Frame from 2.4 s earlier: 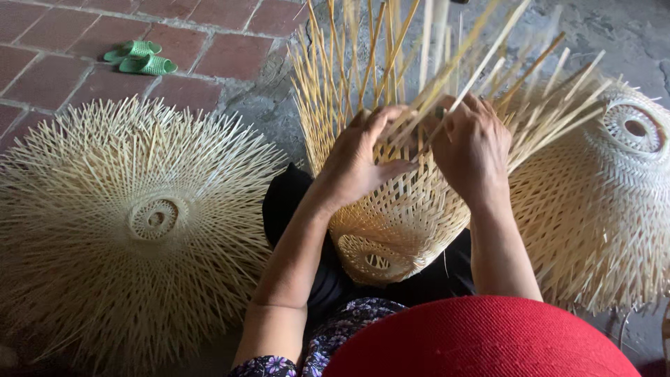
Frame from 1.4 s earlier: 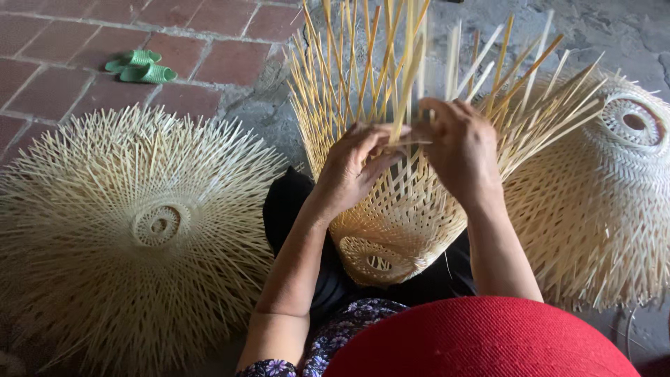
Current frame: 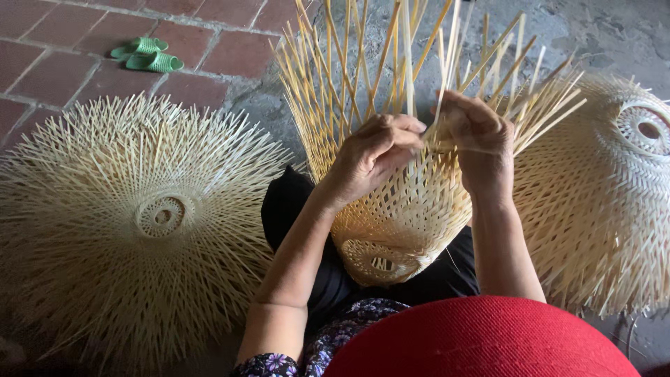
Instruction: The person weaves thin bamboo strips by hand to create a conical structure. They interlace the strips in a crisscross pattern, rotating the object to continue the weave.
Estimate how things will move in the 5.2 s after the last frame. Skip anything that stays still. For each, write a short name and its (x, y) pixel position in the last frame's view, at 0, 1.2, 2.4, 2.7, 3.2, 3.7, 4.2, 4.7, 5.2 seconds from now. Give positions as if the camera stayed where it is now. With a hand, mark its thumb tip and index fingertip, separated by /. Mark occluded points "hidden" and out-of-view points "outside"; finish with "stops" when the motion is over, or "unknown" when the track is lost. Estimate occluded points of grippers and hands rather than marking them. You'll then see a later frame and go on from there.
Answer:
golden woven bamboo cone: (406, 194) (408, 189) (406, 179) (406, 160) (407, 160) (400, 184) (402, 169) (580, 165) (560, 203)
left hand: (419, 161)/(409, 139) (415, 151)/(413, 142) (408, 104)/(416, 64) (430, 112)/(430, 104) (431, 108)/(443, 73) (406, 111)/(418, 75) (340, 109)/(338, 86) (339, 159)/(338, 149) (344, 181)/(343, 173)
right hand: (451, 113)/(451, 101) (424, 130)/(423, 127) (418, 133)/(424, 127) (445, 121)/(446, 112) (441, 122)/(446, 119) (461, 104)/(461, 95) (477, 92)/(485, 117) outside (567, 217)/(621, 225)

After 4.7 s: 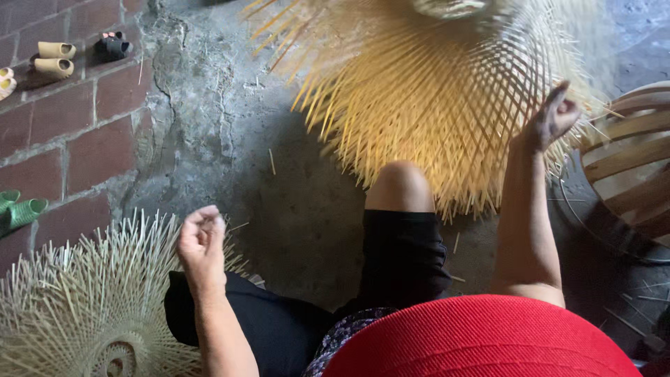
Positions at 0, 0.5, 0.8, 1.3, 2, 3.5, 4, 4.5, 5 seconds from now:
golden woven bamboo cone: (440, 73) (447, 112) (447, 112) (447, 112) (450, 114) (418, 123) stops
pale woven bamboo cone with long loose strips: (113, 346) (113, 346) (113, 346) (113, 346) (113, 346) (113, 346) (125, 355) (133, 353) (83, 314)
left hand: (220, 220)/(212, 211) (244, 230)/(239, 222) (252, 230)/(247, 221) (261, 235)/(257, 227) (255, 256)/(252, 243) (181, 352)/(172, 355) (163, 339)/(127, 353) (179, 329)/(132, 343) (137, 267)/(107, 281)
right hand: (573, 71)/(565, 83) (455, 124)/(496, 107) (428, 157)/(471, 126) (457, 163)/(509, 159) (440, 154)/(448, 149) (280, 194)/(272, 167) (248, 200)/(237, 169) (223, 197)/(208, 161) (221, 205)/(202, 165)

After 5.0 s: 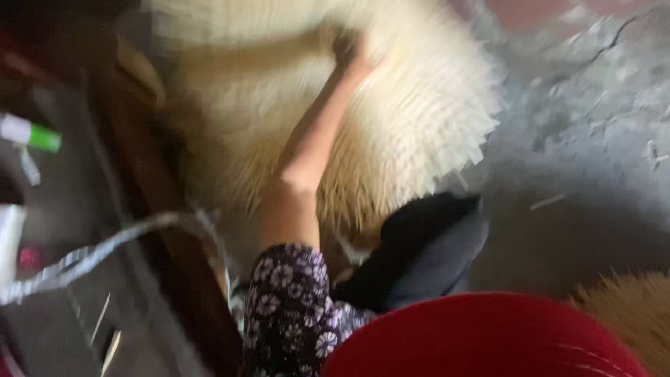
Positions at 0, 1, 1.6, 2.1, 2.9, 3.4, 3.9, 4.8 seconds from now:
pale woven bamboo cone with long loose strips: (335, 73) (565, 239) (531, 246) (522, 252) (526, 252) (553, 272) (558, 277) (563, 269)
left hand: (386, 102)/(368, 82) (490, 328)/(491, 314) (474, 325)/(487, 303) (469, 324)/(483, 299) (471, 328)/(489, 301) (506, 311)/(529, 303) (588, 276)/(595, 259) (587, 278)/(584, 276)
right hand: (517, 184)/(571, 156) (521, 283)/(601, 286) (513, 288)/(594, 295) (561, 310)/(633, 323) (552, 310)/(633, 315) (616, 323)/(643, 325) (637, 299)/(652, 295) (615, 256)/(654, 250)

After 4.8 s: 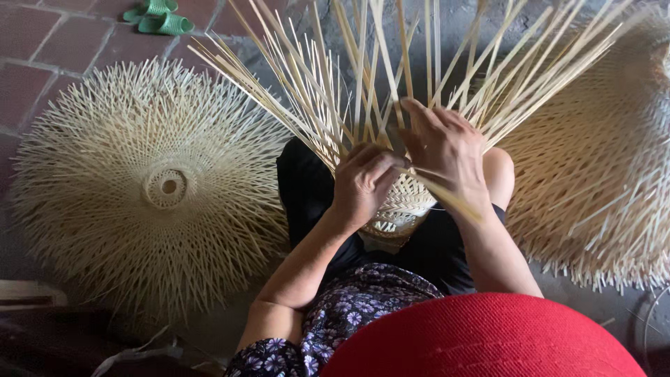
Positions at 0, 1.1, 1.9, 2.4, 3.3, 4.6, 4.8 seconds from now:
left hand: (403, 163)/(398, 164) (387, 163)/(381, 161) (387, 162)/(384, 156) (385, 158)/(376, 155) (396, 147)/(384, 148) (369, 160)/(349, 148) (378, 162)/(350, 137)
right hand: (395, 138)/(405, 117) (386, 135)/(383, 118) (389, 120)/(393, 111) (402, 133)/(404, 131) (390, 110)/(398, 99) (386, 130)/(391, 129) (398, 123)/(401, 118)

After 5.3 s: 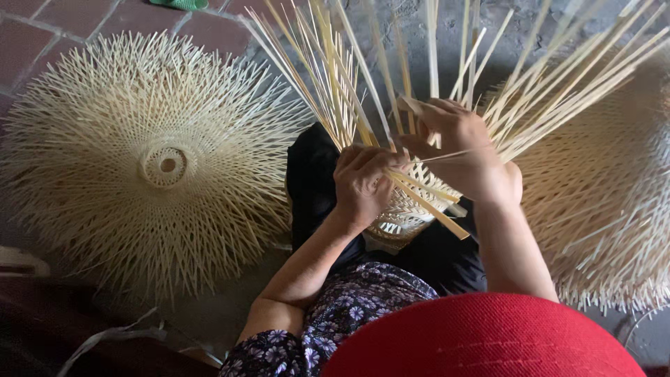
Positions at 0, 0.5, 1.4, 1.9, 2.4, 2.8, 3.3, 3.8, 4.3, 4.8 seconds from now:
pale woven bamboo cone with long loose strips: (414, 173) (415, 171) (413, 170) (414, 173) (414, 176) (414, 176) (401, 174) (415, 163) (415, 177) (401, 167)
left hand: (405, 162)/(402, 162) (393, 165)/(393, 157) (395, 159)/(382, 151) (391, 166)/(387, 158) (387, 161)/(378, 157) (387, 158)/(380, 154) (375, 156)/(341, 132) (391, 160)/(379, 157) (389, 165)/(367, 154) (357, 148)/(348, 139)
right hand: (410, 142)/(424, 142) (415, 113)/(425, 94) (416, 129)/(419, 109) (395, 124)/(397, 102) (385, 137)/(385, 129) (394, 141)/(394, 136) (403, 111)/(409, 104) (408, 110)/(411, 97) (396, 149)/(394, 129) (393, 113)/(401, 105)

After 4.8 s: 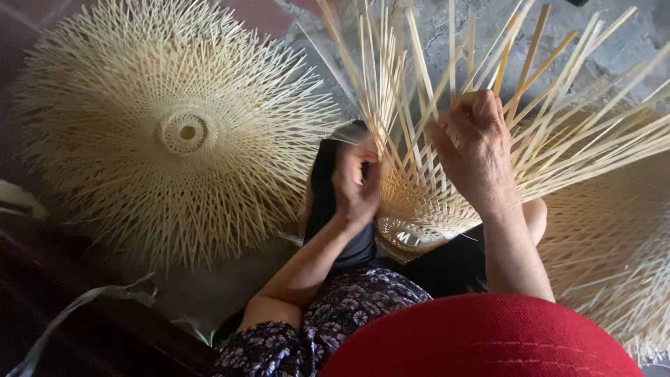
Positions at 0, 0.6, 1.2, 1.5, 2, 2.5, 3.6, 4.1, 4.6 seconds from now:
pale woven bamboo cone with long loose strips: (429, 183) (469, 168) (483, 190) (484, 193) (481, 193) (484, 194) (482, 195) (477, 189) (475, 190)
left hand: (387, 156)/(380, 145) (425, 149)/(413, 145) (485, 160)/(484, 143) (490, 164)/(478, 149) (488, 175)/(489, 152) (495, 182)/(499, 150) (511, 160)/(502, 145) (485, 180)/(497, 168) (483, 178)/(490, 172)
right hand: (433, 129)/(443, 122) (540, 111)/(542, 119) (560, 127)/(551, 124) (571, 131)/(562, 132) (567, 139)/(561, 140) (543, 143)/(553, 131) (565, 124)/(603, 112) (529, 130)/(548, 126) (520, 143)/(529, 136)

